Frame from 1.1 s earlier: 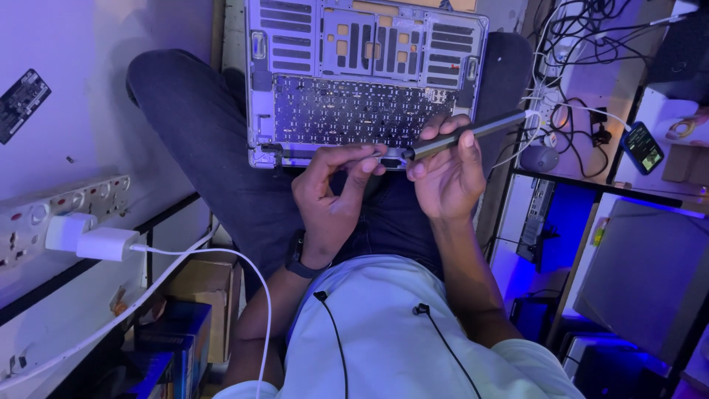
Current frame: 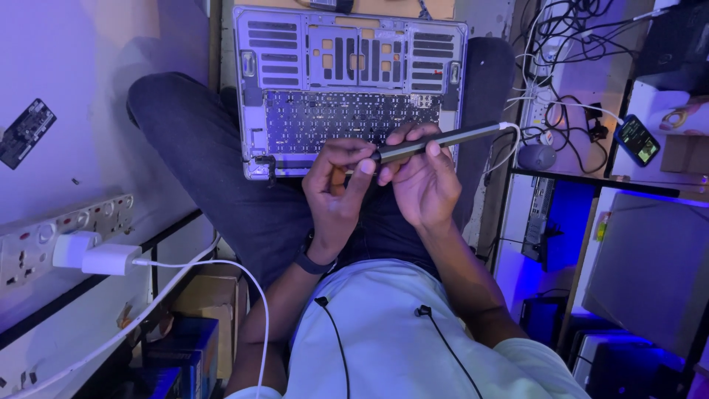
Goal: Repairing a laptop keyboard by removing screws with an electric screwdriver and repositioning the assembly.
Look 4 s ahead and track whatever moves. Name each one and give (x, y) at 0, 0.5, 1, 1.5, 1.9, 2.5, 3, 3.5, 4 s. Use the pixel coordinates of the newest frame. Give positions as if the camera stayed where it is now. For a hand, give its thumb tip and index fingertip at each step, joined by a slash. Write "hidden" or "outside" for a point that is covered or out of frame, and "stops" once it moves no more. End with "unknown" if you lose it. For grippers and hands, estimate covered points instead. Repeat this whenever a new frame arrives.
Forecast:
dark grey electric screwdriver: (436, 141) (441, 140) (443, 140) (481, 137) (470, 86) (428, 77) (401, 73) (400, 75) (397, 88)
white screwdriver charging cable: (516, 145) (529, 140) (532, 142) (577, 145) (620, 92) (535, 51) (496, 53) (499, 58) (511, 97)
left hand: (369, 159)/(370, 151) (371, 163)/(369, 157) (371, 164)/(369, 158) (373, 155)/(375, 146) (384, 154)/(376, 127) (374, 148)/(365, 123) (374, 145)/(354, 109) stops
right hand: (435, 142)/(415, 137) (440, 145)/(416, 137) (439, 147)/(417, 137) (462, 142)/(452, 128) (430, 93)/(438, 77) (386, 86)/(394, 74) (363, 81)/(368, 67) (363, 81)/(367, 67) (359, 91)/(365, 72)

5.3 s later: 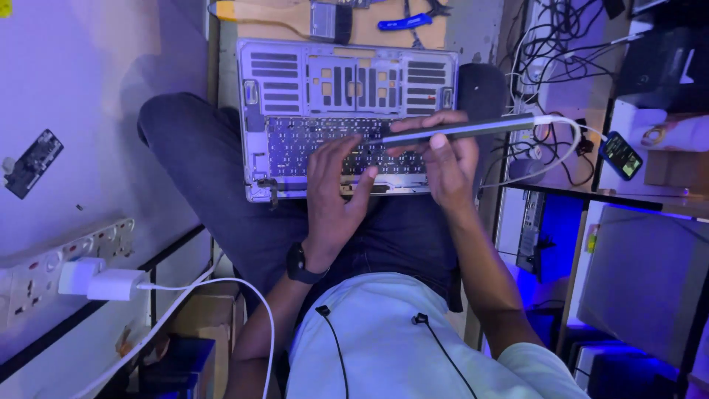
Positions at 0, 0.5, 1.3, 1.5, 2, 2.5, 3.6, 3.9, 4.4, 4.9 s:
dark grey electric screwdriver: (456, 131) (477, 175) (469, 188) (462, 181) (463, 173) (380, 154) (455, 169) (441, 170) (421, 166) (410, 159)
white screwdriver charging cable: (576, 140) (585, 187) (568, 212) (605, 227) (610, 211) (497, 200) (495, 257) (495, 259) (493, 253) (497, 253)
left hand: (376, 169)/(362, 138) (398, 191)/(396, 182) (419, 194)/(415, 171) (386, 176)/(385, 161) (379, 178)/(377, 159) (324, 154)/(339, 132) (431, 112)/(469, 114) (415, 115)/(456, 119) (384, 116)/(430, 126) (368, 113)/(412, 121)
right hand: (442, 136)/(430, 123) (470, 181)/(455, 167) (488, 186)/(470, 170) (478, 192)/(463, 170) (513, 183)/(482, 161) (420, 242)/(415, 199) (422, 237)/(405, 250) (419, 238)/(401, 247) (419, 234)/(403, 244) (422, 232)/(410, 230)

